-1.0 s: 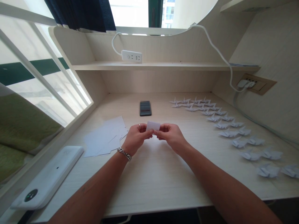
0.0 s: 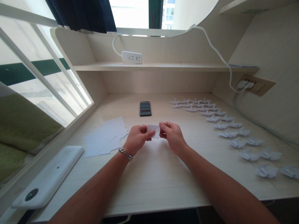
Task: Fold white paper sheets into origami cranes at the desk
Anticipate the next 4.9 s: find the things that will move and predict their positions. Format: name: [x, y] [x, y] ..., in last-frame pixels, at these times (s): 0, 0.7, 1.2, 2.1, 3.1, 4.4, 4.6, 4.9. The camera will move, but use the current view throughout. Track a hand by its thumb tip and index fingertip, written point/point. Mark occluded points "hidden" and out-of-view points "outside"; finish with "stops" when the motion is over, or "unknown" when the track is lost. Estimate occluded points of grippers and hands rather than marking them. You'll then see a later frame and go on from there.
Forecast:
small folded white paper: [154, 131] [155, 131] [154, 133] [154, 132] [152, 133] [151, 138] [151, 139] [152, 140]
left hand: [157, 131]/[151, 136] [149, 124]/[148, 124] [151, 127]/[150, 124] [152, 127]/[151, 128] [154, 130]/[151, 130] [152, 133]/[151, 132] [150, 134]/[151, 133] [153, 136]/[153, 135]
right hand: [159, 122]/[160, 128] [157, 126]/[160, 130] [155, 127]/[157, 131] [154, 129]/[157, 133] [153, 132]/[156, 135] [154, 134]/[154, 132] [155, 135]/[153, 133] [153, 133]/[153, 134]

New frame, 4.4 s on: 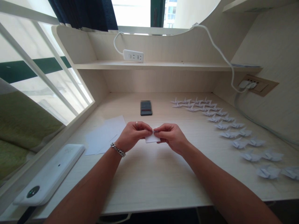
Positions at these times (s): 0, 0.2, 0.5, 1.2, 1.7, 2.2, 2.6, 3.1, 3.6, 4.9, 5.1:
left hand: [153, 132]/[152, 132] [151, 133]/[152, 132] [154, 136]/[154, 134] [154, 136]/[154, 134] [153, 129]/[153, 125] [156, 133]/[153, 128] [156, 131]/[153, 127] [155, 130]/[151, 126] [153, 127]/[148, 125] [154, 128]/[150, 125] [155, 129]/[151, 125]

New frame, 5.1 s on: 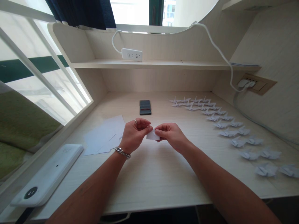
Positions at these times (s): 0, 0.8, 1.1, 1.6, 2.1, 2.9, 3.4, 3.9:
left hand: [154, 128]/[150, 124] [151, 124]/[146, 122] [151, 124]/[146, 121] [154, 128]/[151, 124] [156, 130]/[153, 126] [151, 125]/[147, 121] stops

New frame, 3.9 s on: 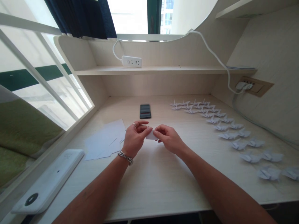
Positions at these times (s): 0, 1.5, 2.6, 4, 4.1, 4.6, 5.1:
small folded white paper: [151, 135] [152, 142] [154, 135] [152, 138] stops
left hand: [152, 128]/[147, 123] [154, 135]/[152, 138] [155, 137]/[154, 134] stops
right hand: [154, 132]/[154, 134] [155, 139]/[155, 142] [156, 134]/[158, 134] [155, 136]/[155, 134] [155, 136]/[155, 134] [157, 134]/[156, 132] [158, 135]/[155, 132]

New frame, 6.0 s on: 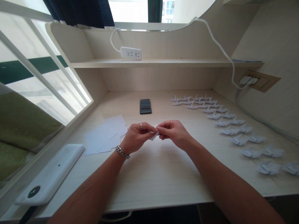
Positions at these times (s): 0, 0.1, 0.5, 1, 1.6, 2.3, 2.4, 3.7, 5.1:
small folded white paper: [154, 134] [154, 134] [153, 133] [153, 131] [154, 130] [153, 130] [153, 130] [154, 131] [154, 141]
left hand: [157, 132]/[157, 132] [156, 132]/[157, 132] [155, 132]/[156, 129] [154, 128]/[152, 125] [157, 133]/[154, 124] [155, 129]/[151, 123] [155, 128]/[152, 124] [154, 127]/[153, 130] [154, 136]/[155, 139]
right hand: [156, 129]/[156, 130] [157, 128]/[156, 130] [156, 129]/[155, 130] [155, 128]/[154, 129] [155, 127]/[155, 128] [155, 128]/[155, 127] [155, 129]/[157, 127] [156, 128]/[155, 132] [159, 136]/[158, 139]

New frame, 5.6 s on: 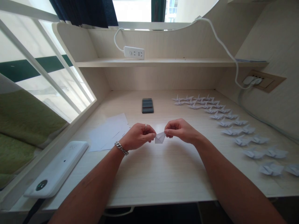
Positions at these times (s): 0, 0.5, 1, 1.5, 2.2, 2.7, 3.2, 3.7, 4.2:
small folded white paper: [159, 138] [159, 137] [158, 133] [158, 130] [155, 126] [155, 124] [155, 126] stops
left hand: [154, 136]/[155, 139] [151, 137]/[152, 139] [159, 133]/[157, 136] [158, 137]/[160, 131] [155, 126]/[155, 134] [157, 123]/[156, 131] [157, 124]/[156, 126] stops
right hand: [165, 133]/[166, 135] [167, 132]/[167, 134] [163, 126]/[164, 130] [162, 124]/[162, 127] [157, 128]/[159, 115] [158, 127]/[155, 119] [158, 124]/[157, 126] stops

